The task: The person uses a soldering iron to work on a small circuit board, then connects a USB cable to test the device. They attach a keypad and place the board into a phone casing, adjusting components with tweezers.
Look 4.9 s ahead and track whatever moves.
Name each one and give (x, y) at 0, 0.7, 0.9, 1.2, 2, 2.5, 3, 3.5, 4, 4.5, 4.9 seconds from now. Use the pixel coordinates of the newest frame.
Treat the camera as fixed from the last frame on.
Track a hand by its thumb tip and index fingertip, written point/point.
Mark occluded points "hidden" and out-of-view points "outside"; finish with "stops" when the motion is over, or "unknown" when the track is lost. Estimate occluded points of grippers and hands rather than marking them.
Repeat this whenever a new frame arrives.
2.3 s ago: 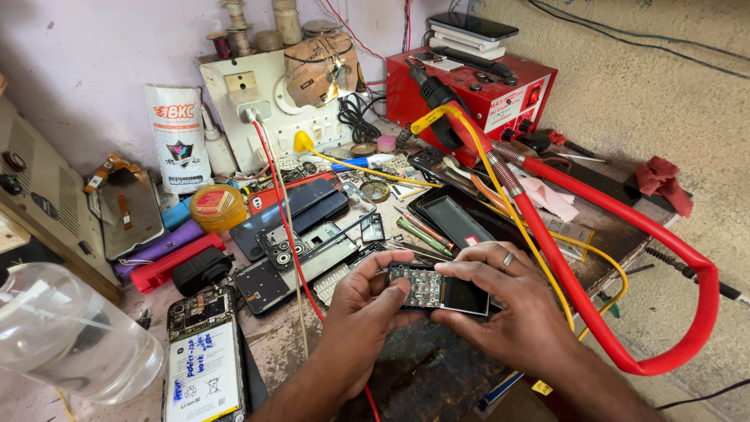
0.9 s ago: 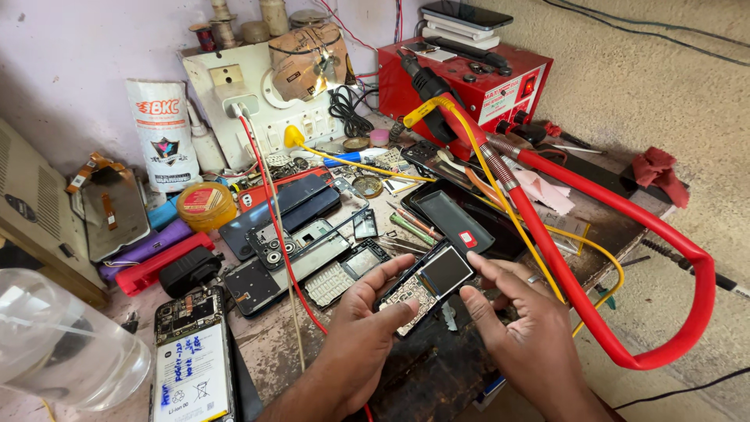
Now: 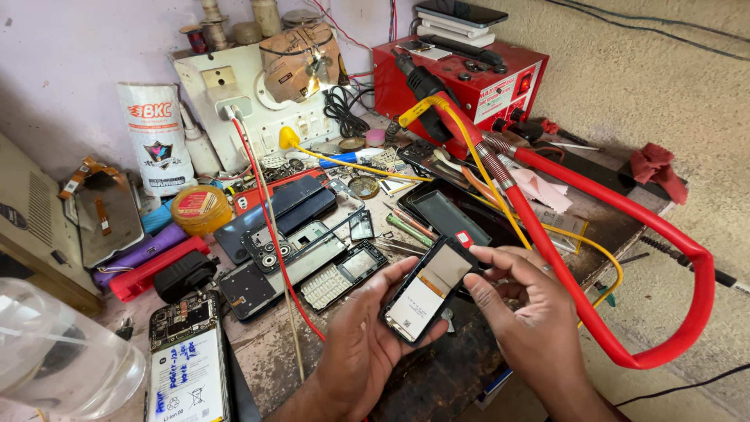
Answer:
dark blue partly disassembled keypad phone: (429, 291) (433, 302) (433, 303) (434, 306) (434, 308) (432, 306) (435, 309) (431, 307) (437, 308) (446, 302) (453, 292)
small round phone speaker: hidden (470, 283) (472, 283) (471, 278) (498, 280) (489, 283) (480, 287) (477, 284) (470, 280) (477, 271) (473, 251)
left hand: (377, 285)/(416, 265) (407, 292)/(427, 277) (406, 298)/(429, 277) (404, 299)/(430, 279) (403, 297)/(432, 279) (402, 295)/(432, 280) (406, 298)/(435, 281) (402, 296)/(429, 280) (407, 302)/(435, 283) (412, 302)/(439, 279) (424, 289)/(448, 271)
right hand: (468, 282)/(472, 254) (483, 301)/(489, 274) (479, 303)/(485, 273) (490, 290)/(485, 272) (499, 281)/(478, 267) (507, 289)/(487, 283) (490, 276)/(469, 268) (482, 277)/(482, 271) (473, 265)/(482, 259) (486, 261)/(479, 248) (473, 254)/(464, 244)

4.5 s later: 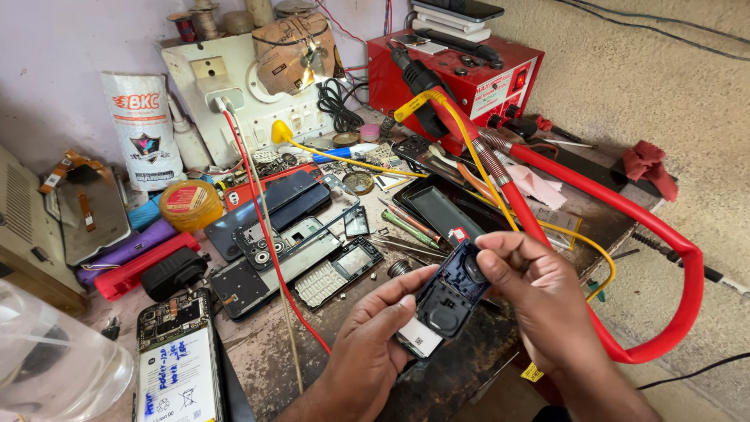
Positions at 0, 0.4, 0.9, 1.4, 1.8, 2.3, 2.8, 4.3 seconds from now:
dark blue partly disassembled keypad phone: (445, 299) (452, 288) (445, 299) (442, 293) (420, 293) (407, 284) (408, 286) (418, 286)
small round phone speaker: (476, 267) (472, 247) (451, 253) (437, 249) (418, 249) (401, 243) (403, 245) (415, 246)
long black tweezers: hidden hidden hidden hidden (473, 266) (519, 289) (529, 264) (515, 263)
left hand: (411, 298)/(438, 275) (424, 286)/(447, 268) (443, 259)/(447, 254) (442, 263)/(441, 243) (420, 260)/(415, 234) (409, 256)/(411, 229) (413, 260)/(415, 233) (427, 265)/(425, 230)
right hand: (485, 257)/(478, 245) (472, 251)/(462, 240) (471, 249)/(452, 233) (480, 273)/(477, 255) (485, 283)/(494, 274) (558, 268)/(564, 256) (568, 218)/(588, 207) (486, 258)/(486, 250)

